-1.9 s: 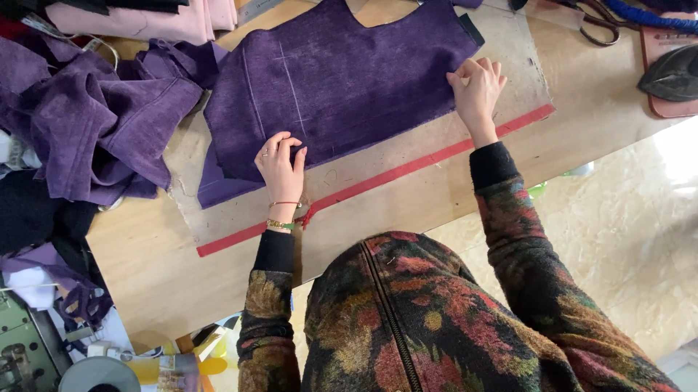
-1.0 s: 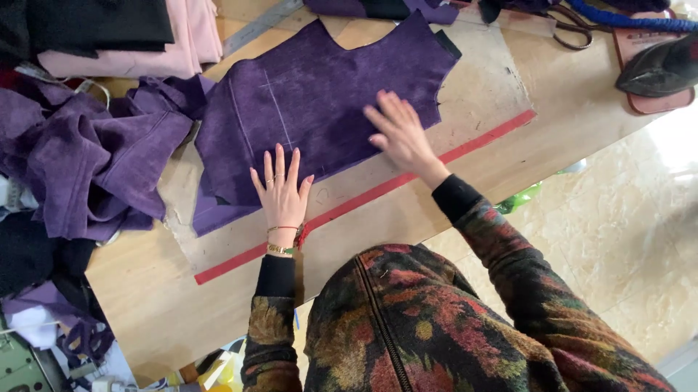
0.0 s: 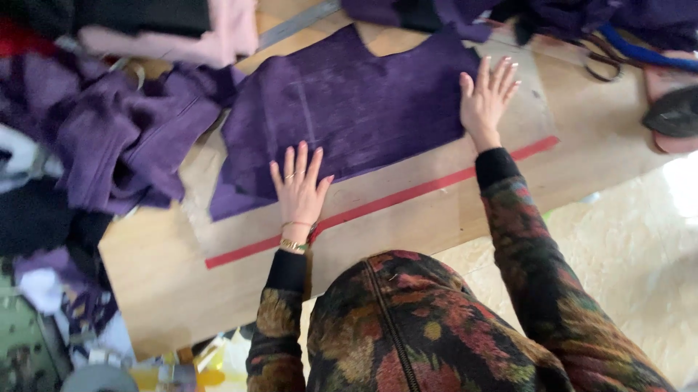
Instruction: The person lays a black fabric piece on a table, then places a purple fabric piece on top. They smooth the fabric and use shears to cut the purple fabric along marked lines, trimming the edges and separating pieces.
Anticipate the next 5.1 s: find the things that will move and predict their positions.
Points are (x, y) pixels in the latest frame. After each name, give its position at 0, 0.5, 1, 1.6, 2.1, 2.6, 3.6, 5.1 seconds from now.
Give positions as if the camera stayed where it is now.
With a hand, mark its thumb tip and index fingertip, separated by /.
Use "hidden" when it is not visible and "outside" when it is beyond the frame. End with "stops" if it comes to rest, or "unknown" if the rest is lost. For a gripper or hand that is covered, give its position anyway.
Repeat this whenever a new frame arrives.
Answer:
large tailor's shears: (582, 47) (582, 47) (582, 47) (582, 47) (582, 47) (582, 47) (578, 55) (645, 150)
left hand: (330, 175)/(318, 148) (306, 165)/(283, 143) (247, 169)/(223, 150) (331, 191)/(317, 162) (387, 169)/(373, 137) unknown
right hand: (458, 80)/(477, 60) (375, 137)/(380, 108) (390, 131)/(397, 105) (469, 164)/(484, 141) (464, 166)/(479, 143) (499, 156)/(513, 132) (604, 71)/(605, 49) (648, 181)/(617, 154)

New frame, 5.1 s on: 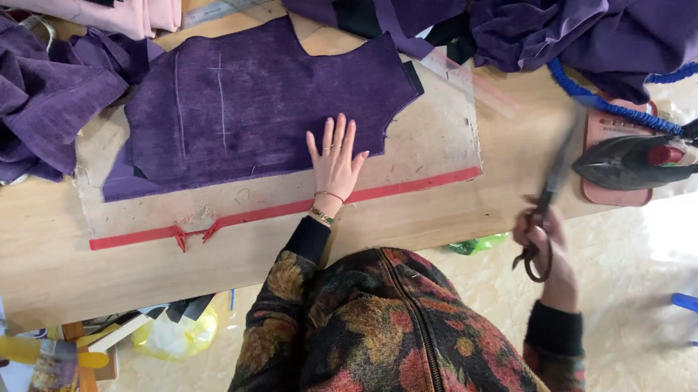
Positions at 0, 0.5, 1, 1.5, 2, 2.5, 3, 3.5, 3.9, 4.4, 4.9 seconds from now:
large tailor's shears: (548, 196) (447, 181) (417, 176) (410, 177) (416, 178) (423, 177) (424, 178) (424, 178) (419, 175) (418, 176) (397, 187)
left hand: (368, 153)/(355, 121) (352, 181)/(334, 151) (295, 176)/(261, 158) (292, 169)/(259, 148) (311, 169)/(285, 141) (357, 184)/(340, 150) (386, 170)/(384, 136) (365, 158)/(363, 131) (349, 134)/(353, 110) (353, 150)/(362, 126) (315, 151)/(300, 121)
right hand: (543, 228)/(529, 195) (449, 201)/(441, 186) (424, 198)/(416, 183) (415, 196)/(409, 182) (418, 194)/(414, 178) (426, 192)/(416, 185) (427, 191)/(417, 186) (426, 191)/(417, 184) (418, 192)/(417, 179) (415, 193)/(413, 180) (401, 202)/(393, 200)

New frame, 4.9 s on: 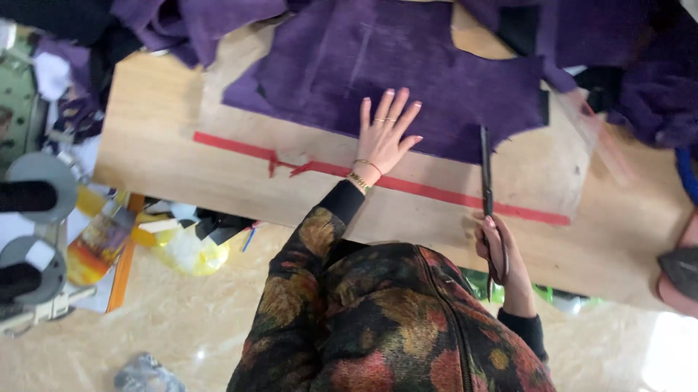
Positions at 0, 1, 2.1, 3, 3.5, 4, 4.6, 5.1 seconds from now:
large tailor's shears: (487, 204) (485, 203) (483, 199) (485, 204) (488, 205) (490, 211) (477, 208) (473, 206)
left hand: (419, 139)/(421, 106) (282, 60)/(274, 61) (285, 37)/(277, 41) (327, 103)/(313, 72) (298, 86)/(278, 62) (270, 71)/(255, 59) (269, 53)/(265, 58) (268, 56)/(264, 60)
right hand: (485, 219)/(473, 214) (480, 220)/(466, 214) (479, 216)/(466, 210) (484, 218)/(472, 211) (489, 220)/(474, 213) (494, 227)/(474, 219) (477, 226)/(464, 215) (471, 224)/(458, 214)

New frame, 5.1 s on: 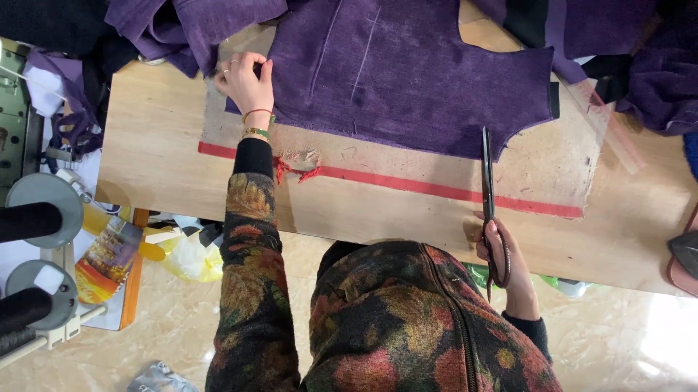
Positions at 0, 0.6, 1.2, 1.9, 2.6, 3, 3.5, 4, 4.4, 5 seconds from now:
large tailor's shears: (489, 207) (488, 207) (487, 207) (522, 230) (573, 195) (583, 169) (568, 162) (575, 160) (569, 158) (551, 184)
left hand: (269, 62)/(266, 67) (351, 129)/(340, 95) (325, 114)/(324, 82) (482, 172)/(495, 132) (522, 154)/(533, 119) (535, 152)/(546, 112) unknown
right hand: (488, 225)/(473, 215) (489, 223)/(475, 214) (490, 225)/(477, 216) (526, 248)/(508, 235) (606, 201)/(548, 218) (604, 173)/(562, 196) (578, 168)/(555, 184) (583, 160)/(564, 179) (572, 155)/(553, 177) (561, 194)/(529, 206)

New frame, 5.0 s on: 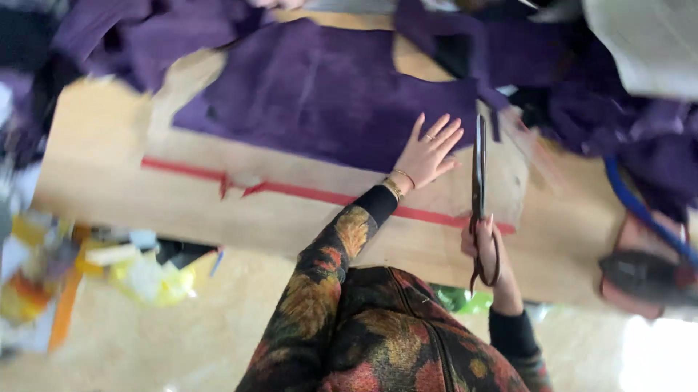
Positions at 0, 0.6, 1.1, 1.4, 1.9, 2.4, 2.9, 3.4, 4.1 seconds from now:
large tailor's shears: (478, 201) (294, 217) (273, 223) (343, 239) (430, 257) (433, 241) (431, 240) (427, 245) (417, 228)
left hand: (454, 162)/(459, 129) (241, 148)/(220, 121) (218, 213)/(223, 183) outside (401, 253)/(418, 250) (415, 193)/(431, 171) (415, 191)/(431, 170) (417, 187)/(432, 170) (424, 171)/(422, 171)
right hand: (486, 211)/(461, 223) (310, 219)/(298, 236) (287, 235)/(270, 249) (361, 254)/(332, 245) (453, 271)/(418, 274) (445, 255)/(421, 244) (439, 250)/(415, 248) (434, 254)/(409, 251) (423, 236)/(399, 232)

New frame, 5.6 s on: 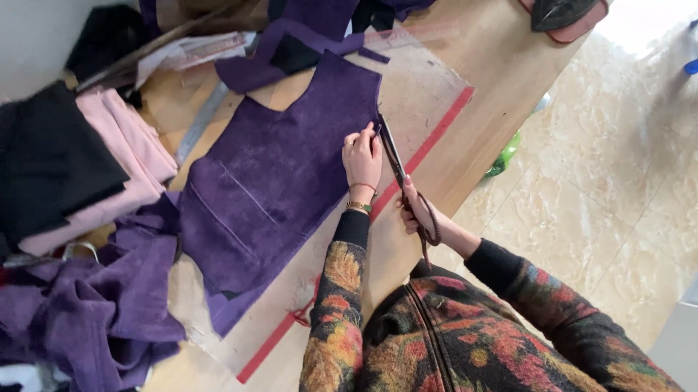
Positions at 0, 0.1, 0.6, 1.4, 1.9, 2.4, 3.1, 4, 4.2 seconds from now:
large tailor's shears: (400, 176) (396, 175) (391, 171) (386, 170) (376, 155) (370, 146) (372, 141) (371, 137) (374, 131)
left hand: (377, 140)/(376, 134) (375, 138)/(374, 136) (373, 137)/(370, 136) (371, 132)/(369, 132) (367, 128)/(367, 127) (365, 126)/(364, 124) stops
right hand: (406, 177)/(396, 205) (402, 176)/(391, 203) (393, 172)/(381, 196) (386, 169)/(377, 195) (375, 156)/(363, 179) (367, 149)/(356, 174) (368, 144)/(355, 167) (370, 140)/(355, 162) (372, 132)/(358, 155)

